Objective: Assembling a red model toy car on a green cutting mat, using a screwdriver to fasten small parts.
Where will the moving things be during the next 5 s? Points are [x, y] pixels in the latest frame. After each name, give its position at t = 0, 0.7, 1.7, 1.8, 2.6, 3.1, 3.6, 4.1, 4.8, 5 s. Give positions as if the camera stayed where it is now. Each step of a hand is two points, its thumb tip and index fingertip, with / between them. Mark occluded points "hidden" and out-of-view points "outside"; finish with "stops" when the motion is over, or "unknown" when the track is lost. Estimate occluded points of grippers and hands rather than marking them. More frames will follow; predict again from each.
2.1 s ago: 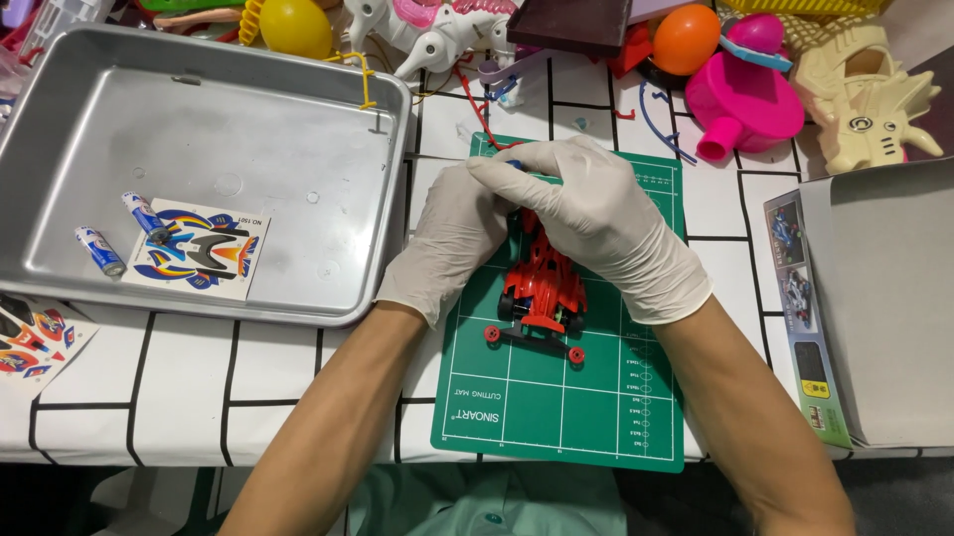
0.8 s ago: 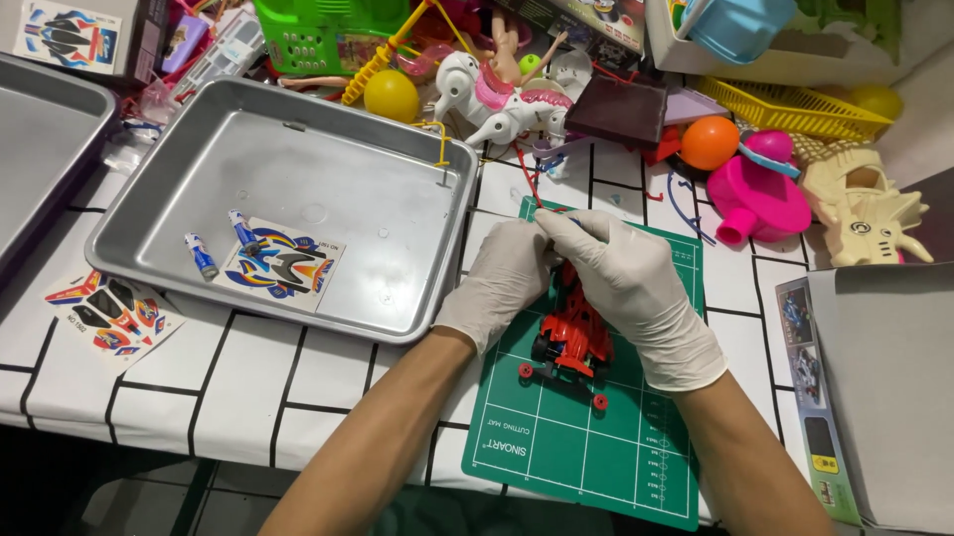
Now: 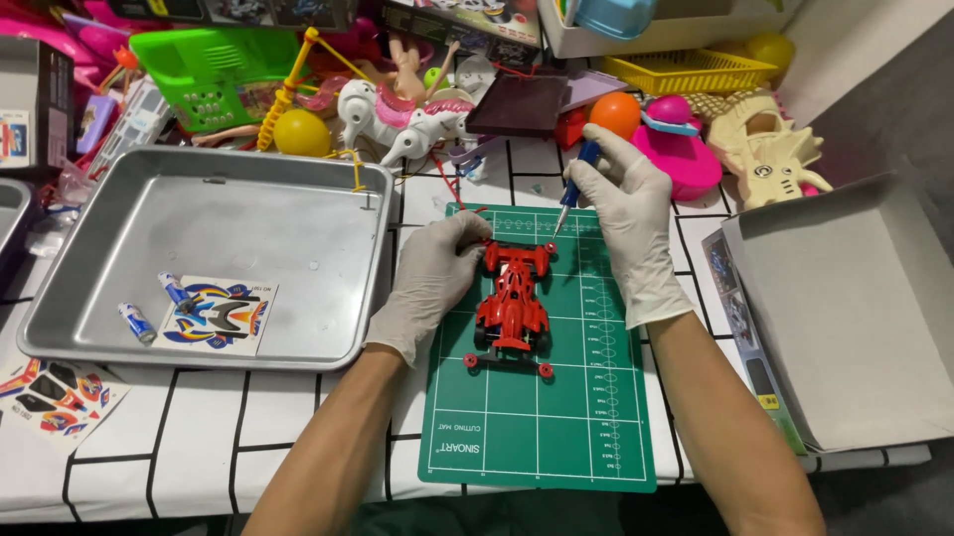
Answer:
blue-handled screwdriver: [575, 182] [590, 184] [595, 184] [591, 196] [511, 311] [506, 318] [505, 319] [504, 324] [497, 334] [495, 335]
tiny silver screw: hidden hidden hidden [485, 326] [472, 356] [470, 359] [467, 360] [467, 359] [459, 360] [459, 360]
left hand: [480, 250]/[489, 234] [342, 231]/[352, 206] [484, 288]/[486, 270] [475, 325]/[480, 309] [472, 363]/[459, 330] [472, 361]/[460, 330] [469, 361]/[457, 334] [467, 362]/[453, 332] [463, 358]/[447, 333] [458, 357]/[444, 332]
right hand: [572, 163]/[589, 127] [591, 160]/[593, 137] [596, 158]/[596, 132] [586, 172]/[587, 141] [509, 309]/[510, 260] [506, 320]/[506, 280] [505, 320]/[504, 280] [509, 324]/[509, 286] [498, 339]/[505, 303] [486, 349]/[493, 296]

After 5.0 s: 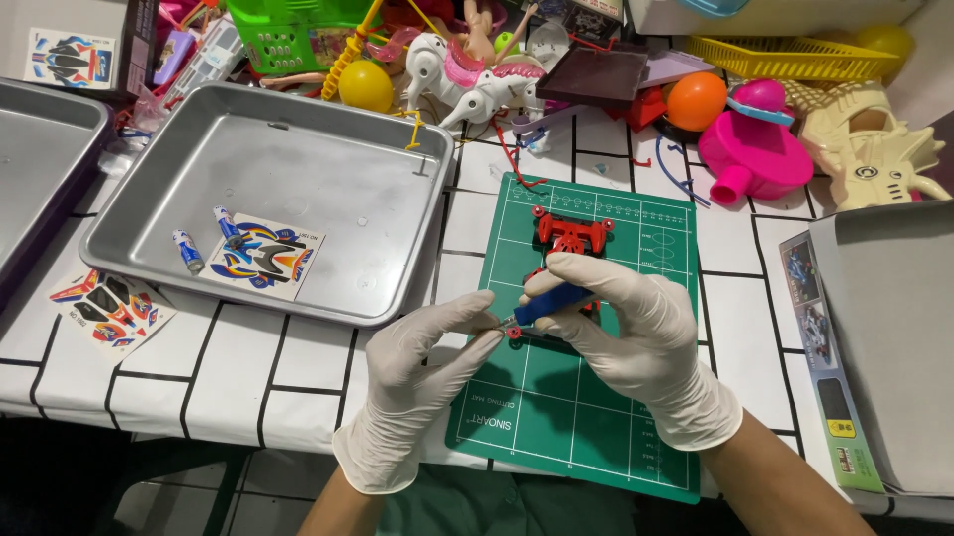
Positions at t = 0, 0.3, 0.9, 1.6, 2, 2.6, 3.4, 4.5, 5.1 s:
blue-handled screwdriver: [546, 304] [547, 298] [532, 311] [522, 310] [519, 310] [514, 313] [511, 322] [509, 330] hidden
left hand: [499, 326]/[490, 294] [500, 327]/[489, 291] [516, 356]/[512, 289] [508, 344]/[518, 270] [510, 341]/[515, 276] [509, 342]/[513, 279] [508, 343]/[510, 282] [507, 335]/[513, 315] [507, 337]/[508, 322]
right hand: [533, 319]/[550, 260] [536, 311]/[556, 246] [528, 323]/[527, 280] [523, 314]/[502, 276] [524, 312]/[500, 276] [522, 312]/[499, 283] [525, 315]/[498, 294] [524, 318]/[493, 304] [504, 329]/[482, 318]

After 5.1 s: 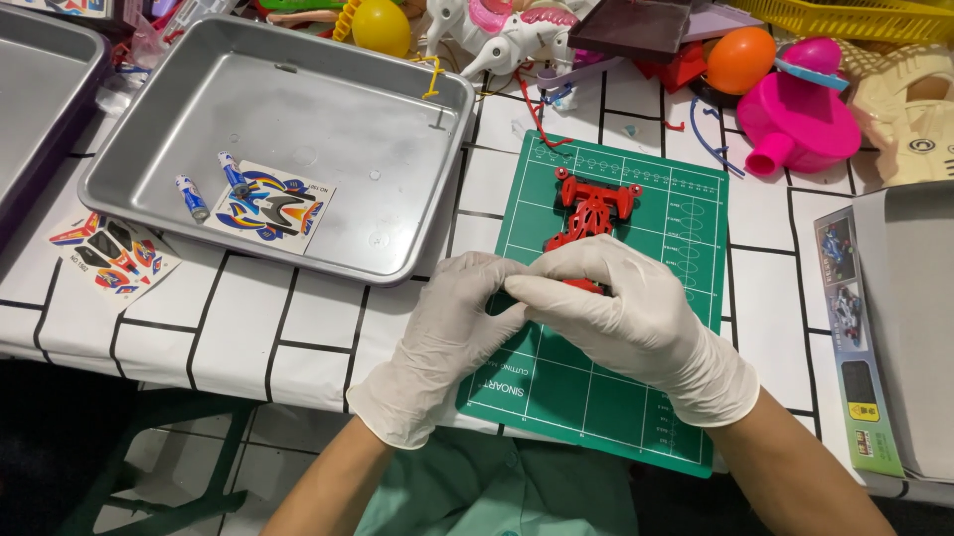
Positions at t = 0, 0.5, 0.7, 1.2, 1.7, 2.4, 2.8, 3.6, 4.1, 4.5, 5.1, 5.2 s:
blue-handled screwdriver: hidden hidden hidden hidden hidden hidden hidden hidden hidden [545, 286] [609, 241] [611, 241]
left hand: [525, 304]/[527, 288] [530, 308]/[533, 285] [532, 308]/[529, 290] [532, 307]/[530, 298] [539, 309]/[539, 288] [536, 304]/[532, 292] [535, 297]/[514, 302] [541, 297]/[527, 286] [533, 299]/[524, 296] [532, 305]/[537, 293] [534, 309]/[546, 291] [538, 310]/[548, 289]
right hand: [531, 292]/[509, 279] [515, 305]/[493, 293] [518, 305]/[493, 293] [525, 307]/[497, 300] [525, 291]/[496, 283] [512, 306]/[491, 276] [527, 297]/[495, 288] [542, 296]/[495, 277] [545, 297]/[498, 276] [546, 292]/[508, 244] [585, 257]/[596, 176] [586, 257]/[594, 180]

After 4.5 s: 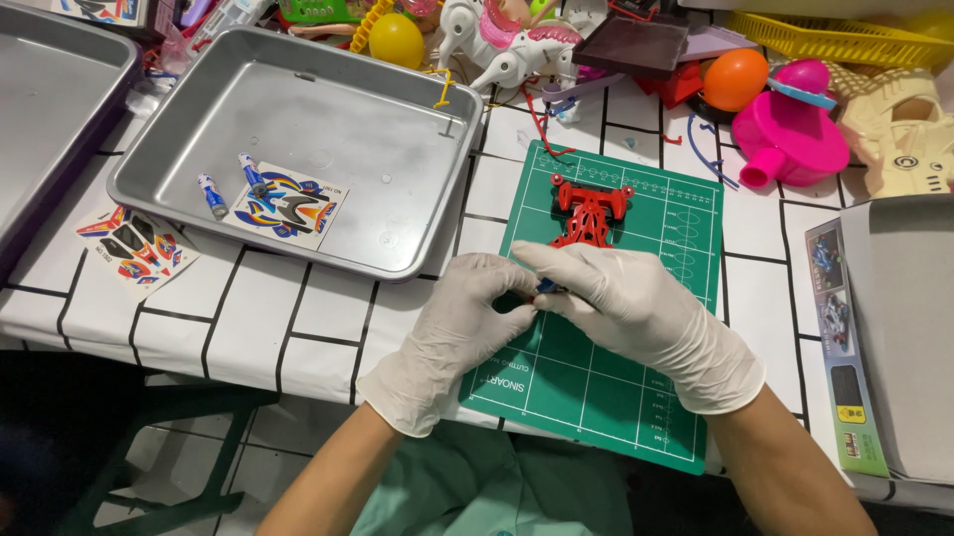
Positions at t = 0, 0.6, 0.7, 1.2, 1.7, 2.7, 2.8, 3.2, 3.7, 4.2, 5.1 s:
blue-handled screwdriver: [547, 284] [608, 242] [610, 242] [663, 212] [687, 185] [740, 163] [738, 166] [765, 151] [742, 177] [747, 175] [748, 194]
tiny silver screw: hidden hidden hidden hidden hidden hidden hidden [651, 182] [643, 209] [648, 198] [648, 200]
left hand: [534, 305]/[539, 293] [536, 309]/[548, 291] [540, 309]/[550, 289] [452, 192]/[473, 171] [414, 144]/[444, 145] [471, 135]/[476, 132] [540, 173]/[540, 155] [639, 182]/[643, 171] [636, 209]/[647, 196] [653, 205]/[655, 186] [637, 190]/[646, 173]
right hand: [548, 291]/[513, 243] [585, 257]/[597, 180] [586, 258]/[595, 184] [630, 231]/[672, 133] [661, 208]/[708, 119] [702, 180]/[780, 86] [684, 185]/[792, 78] [709, 168]/[818, 69] [682, 204]/[800, 95] [684, 198]/[811, 101] [689, 196]/[801, 146]

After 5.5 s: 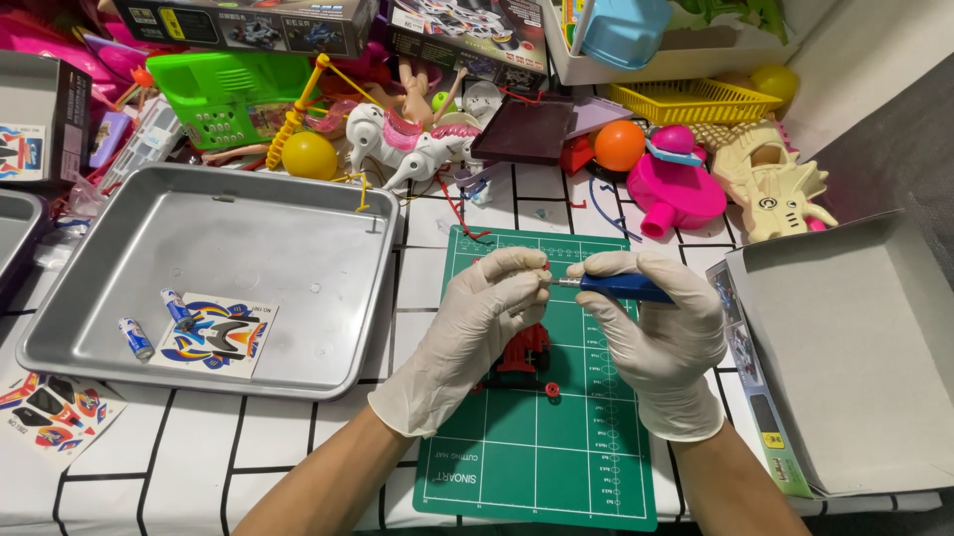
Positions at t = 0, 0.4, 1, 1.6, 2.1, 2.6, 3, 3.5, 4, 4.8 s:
blue-handled screwdriver: [613, 284] [600, 293] [592, 285] [600, 286] [603, 287] [609, 288] [606, 288] [615, 285] [677, 258] [595, 365]
tiny silver screw: [549, 281] [549, 279] [539, 272] [541, 276] [540, 277] [544, 277] [544, 276] [544, 274] [580, 270] [552, 381]
left hand: [537, 279]/[545, 257] [536, 277]/[539, 258] [528, 268]/[526, 250] [537, 273]/[532, 252] [537, 272]/[532, 249] [540, 277]/[542, 257] [543, 280]/[539, 253] [535, 276]/[535, 244] [541, 382]/[554, 331] [540, 404]/[549, 375]
right hand: [573, 287]/[638, 247] [564, 292]/[582, 274] [566, 280]/[611, 259] [552, 284]/[622, 249] [563, 281]/[633, 247] [565, 285]/[647, 248] [565, 286]/[638, 251] [574, 283]/[658, 244] [638, 263]/[739, 203] [582, 382]/[601, 322]

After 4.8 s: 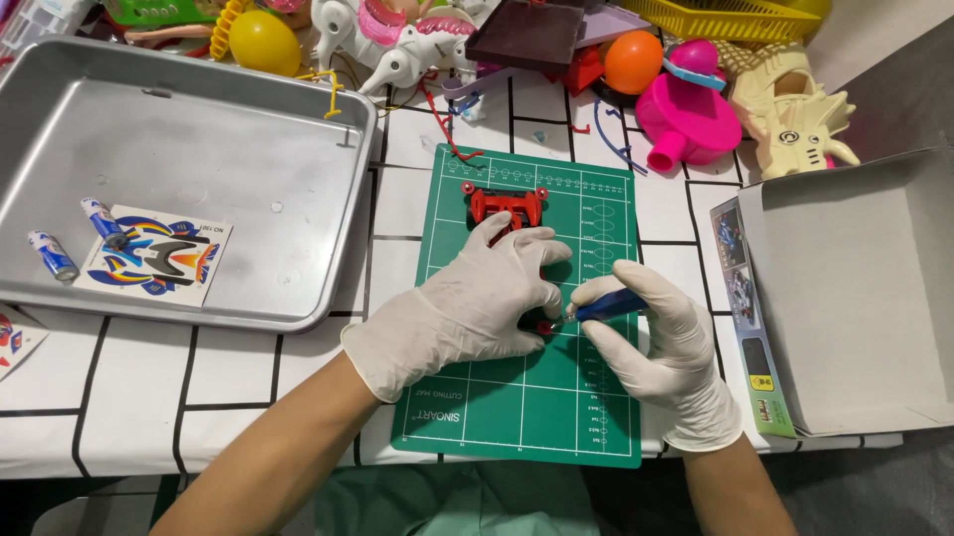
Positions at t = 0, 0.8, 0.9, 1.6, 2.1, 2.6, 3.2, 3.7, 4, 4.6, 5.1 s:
blue-handled screwdriver: [604, 308] [589, 312] [587, 312] [580, 316] [578, 319] [574, 320] [571, 324] [571, 328] [567, 327] stops
right hand: [585, 327]/[616, 262] [571, 324]/[591, 268] [572, 323]/[592, 268] [565, 324]/[578, 277] [587, 326]/[586, 284] [576, 322]/[585, 295] [569, 324]/[580, 305] [575, 331]/[583, 311] [566, 330]/[577, 312] [566, 338]/[583, 317] [569, 335]/[570, 323]

